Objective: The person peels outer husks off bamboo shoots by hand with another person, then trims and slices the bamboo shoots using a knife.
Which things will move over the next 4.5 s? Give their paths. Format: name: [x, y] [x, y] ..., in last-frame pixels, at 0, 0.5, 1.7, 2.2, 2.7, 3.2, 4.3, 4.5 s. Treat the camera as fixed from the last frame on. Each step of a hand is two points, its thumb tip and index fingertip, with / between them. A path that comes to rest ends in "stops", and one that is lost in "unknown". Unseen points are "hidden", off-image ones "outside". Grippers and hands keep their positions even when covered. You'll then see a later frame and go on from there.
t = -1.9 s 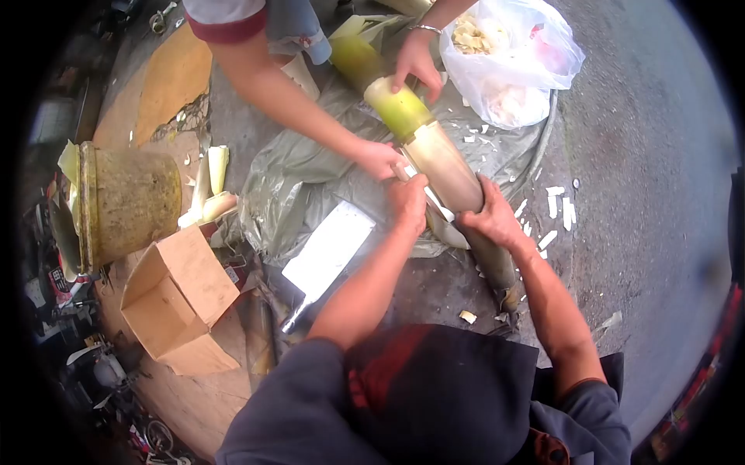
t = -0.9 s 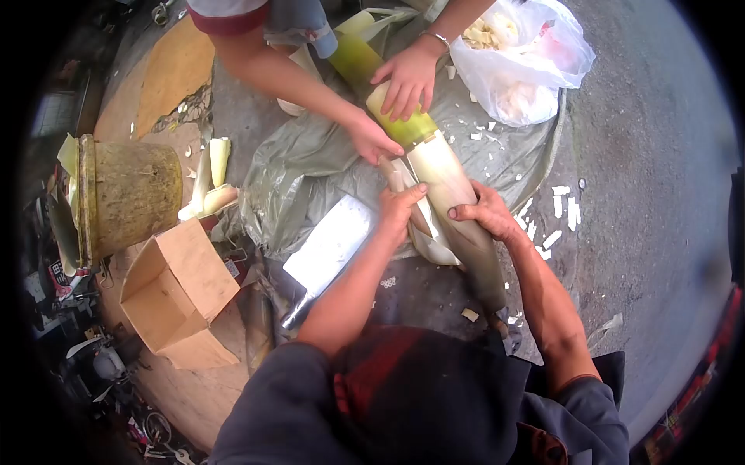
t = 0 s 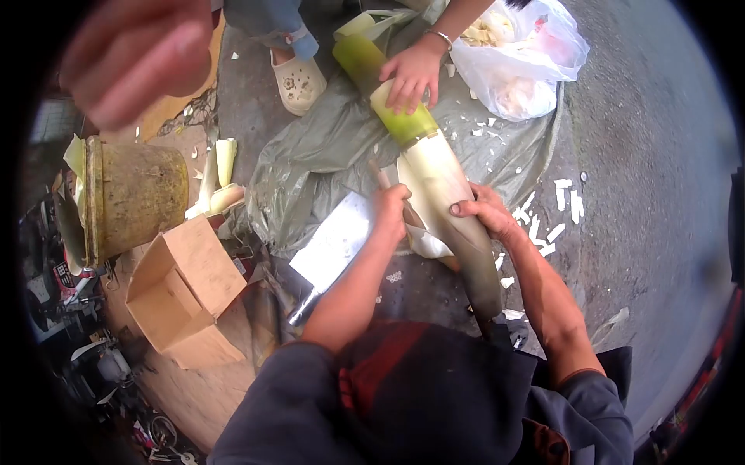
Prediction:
large green and cream bamboo shoot: [431, 163] [428, 155] [433, 167] [447, 163] [437, 176] [454, 166] [484, 144] [483, 147]
curled brown and white bamboo husks: [417, 224] [417, 220] [426, 235] [437, 223] [439, 251] [434, 239] [381, 182] [378, 189]
left hand: [406, 188]/[412, 178] [412, 188]/[409, 183] [410, 185]/[389, 167] [417, 184]/[415, 161] [406, 233]/[404, 203] [405, 228]/[401, 201] [478, 167]/[464, 142] [466, 173]/[451, 168]
right hand: [456, 209]/[446, 189] [429, 219]/[463, 167] [433, 215]/[466, 170] [459, 200]/[474, 160] [446, 203]/[451, 182] [459, 199]/[476, 157] [481, 166]/[502, 138] [476, 172]/[501, 140]

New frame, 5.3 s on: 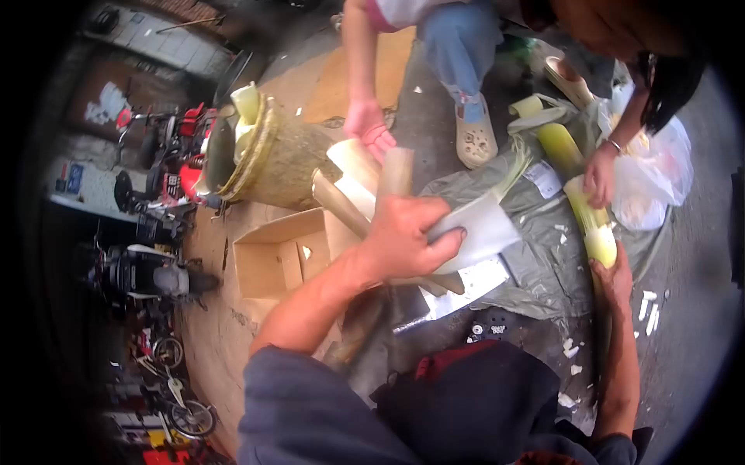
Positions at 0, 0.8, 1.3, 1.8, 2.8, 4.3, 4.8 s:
large green and cream bamboo shoot: [598, 238] [600, 240] [599, 238] [598, 238] [598, 237] [594, 223] [577, 209]
steel cleaver: [460, 291] [460, 291] [460, 291] [460, 291] [460, 291] [459, 287] [462, 262]
curled brown and white bamboo husks: [402, 221] hidden hidden [203, 113] [372, 193] [364, 97] [364, 97]
left hand: [451, 231]/[430, 233] [320, 104]/[292, 57] [248, 44]/[242, 37] [254, 49]/[248, 44] [347, 213]/[340, 203] [424, 328]/[423, 315] [441, 317]/[437, 305]
right hand: [596, 262]/[613, 240] [597, 264]/[613, 242] [595, 266]/[614, 244] [594, 267]/[614, 244] [595, 262]/[614, 240] [597, 267]/[620, 235] [575, 246]/[596, 214]

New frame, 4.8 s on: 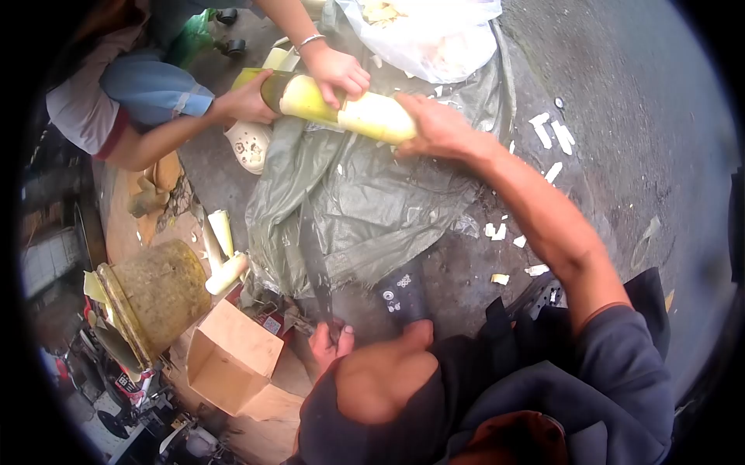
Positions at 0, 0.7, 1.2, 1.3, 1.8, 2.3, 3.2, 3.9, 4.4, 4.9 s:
large green and cream bamboo shoot: [375, 117] [398, 122] [394, 119] [392, 118] [394, 121] [394, 126] [392, 141] [398, 137] [408, 128] [395, 144]
steel cleaver: [314, 262] [372, 147] [375, 140] [376, 138] [381, 132] [375, 135] [374, 139] [369, 148] [403, 111] [391, 117]
left hand: [341, 321]/[329, 314] [356, 215]/[349, 198] [359, 203]/[353, 187] [359, 202]/[352, 186] [358, 196]/[352, 192] [360, 200]/[350, 193] [352, 203]/[342, 191] [349, 201]/[339, 192] [366, 167]/[359, 162] [362, 175]/[353, 170]
right hand: [402, 154]/[401, 103] [459, 169]/[469, 121] [445, 160]/[459, 119] [442, 157]/[456, 116] [441, 159]/[453, 118] [447, 169]/[456, 125] [439, 194]/[455, 153] [468, 187]/[472, 145] [457, 188]/[470, 160] [454, 198]/[458, 154]

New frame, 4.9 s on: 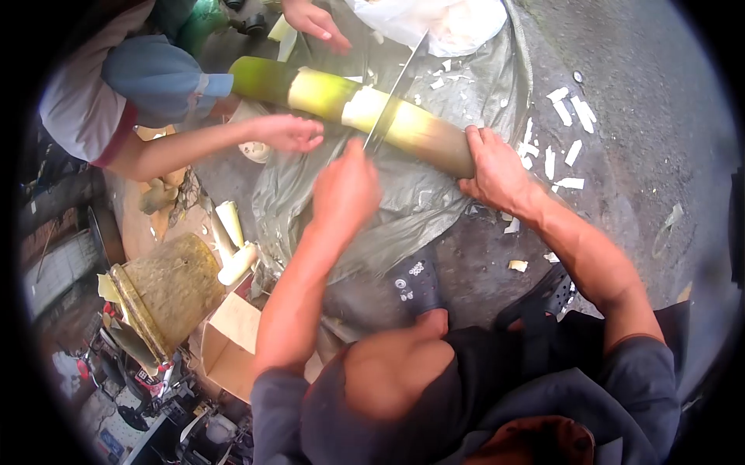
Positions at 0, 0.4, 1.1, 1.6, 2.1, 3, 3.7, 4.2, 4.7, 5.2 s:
large green and cream bamboo shoot: [402, 123] [398, 125] [397, 126] [403, 128] [405, 138] [403, 144] [373, 139] [352, 146] [370, 142] [369, 144]
steel cleaver: [395, 95] [374, 130] [395, 101] [389, 121] [379, 131] [378, 141] [347, 267] [340, 256] stops
left hand: [364, 160]/[355, 154] [351, 192]/[341, 182] [358, 170]/[348, 157] [362, 192]/[351, 178] [344, 197]/[335, 187] [334, 206]/[323, 195] [362, 310]/[353, 299] [385, 202]/[388, 177] [389, 180]/[397, 155] [389, 161]/[360, 151]
right hand: [468, 180]/[471, 133] [465, 189]/[470, 136] [470, 202]/[479, 154] [472, 199]/[490, 149] [466, 210]/[482, 161] [460, 223]/[476, 174] [427, 184]/[436, 148] [434, 212]/[438, 148] [432, 200]/[443, 146] [437, 173]/[443, 155]

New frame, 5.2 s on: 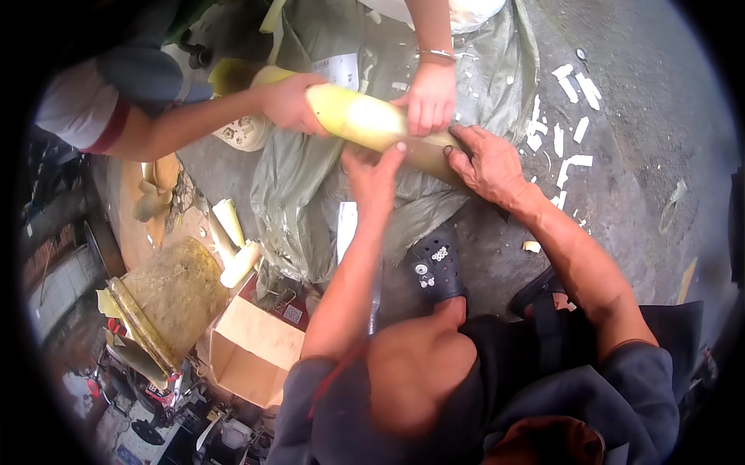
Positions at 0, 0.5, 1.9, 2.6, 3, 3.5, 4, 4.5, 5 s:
large green and cream bamboo shoot: [378, 124] [370, 125] [402, 136] [374, 120] [336, 20] [336, 20] [334, 35] [311, 49] [334, 69]
left hand: [397, 143]/[365, 135] [396, 147]/[386, 128] [396, 147]/[402, 136] [401, 138]/[388, 137] [401, 116]/[402, 117] [415, 125]/[404, 119] [372, 97]/[376, 95] [373, 93]/[372, 90] [370, 111]/[363, 108]
right hand: [450, 153]/[454, 134] [439, 150]/[449, 145] [439, 184]/[453, 138] [431, 181]/[433, 133] [414, 127]/[406, 80] [394, 63]/[373, 12] [405, 53]/[393, 8] [373, 34]/outside [398, 81]/[383, 44]

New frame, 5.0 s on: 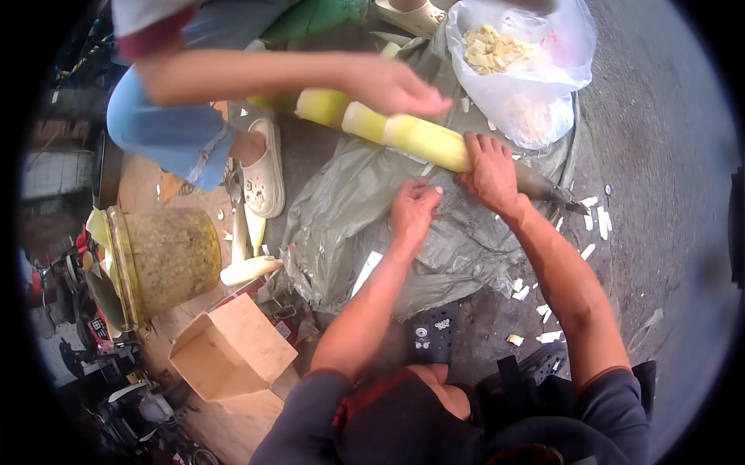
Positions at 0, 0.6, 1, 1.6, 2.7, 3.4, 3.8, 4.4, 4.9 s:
large green and cream bamboo shoot: [425, 139] [426, 168] [442, 195] [459, 189] [465, 182] [459, 183] [454, 193] [466, 187] [479, 181]
steel cleaver: [365, 277] [371, 296] [364, 301] [413, 208] [442, 184] [463, 178] [467, 176] [476, 170] [476, 175]
left hand: [438, 189]/[429, 181] [378, 347]/[367, 322] [357, 354]/[344, 337] [379, 259]/[376, 249] [405, 237]/[398, 232] [412, 225]/[404, 217] [419, 217]/[411, 211] [427, 212]/[420, 205] [425, 217]/[418, 209]
right hand: [467, 172]/[469, 137] [471, 213]/[476, 180] [478, 255]/[488, 211] [484, 242]/[498, 199] [490, 236]/[500, 196] [479, 246]/[499, 203] [467, 252]/[482, 209] [487, 251]/[510, 210] [496, 244]/[519, 202]

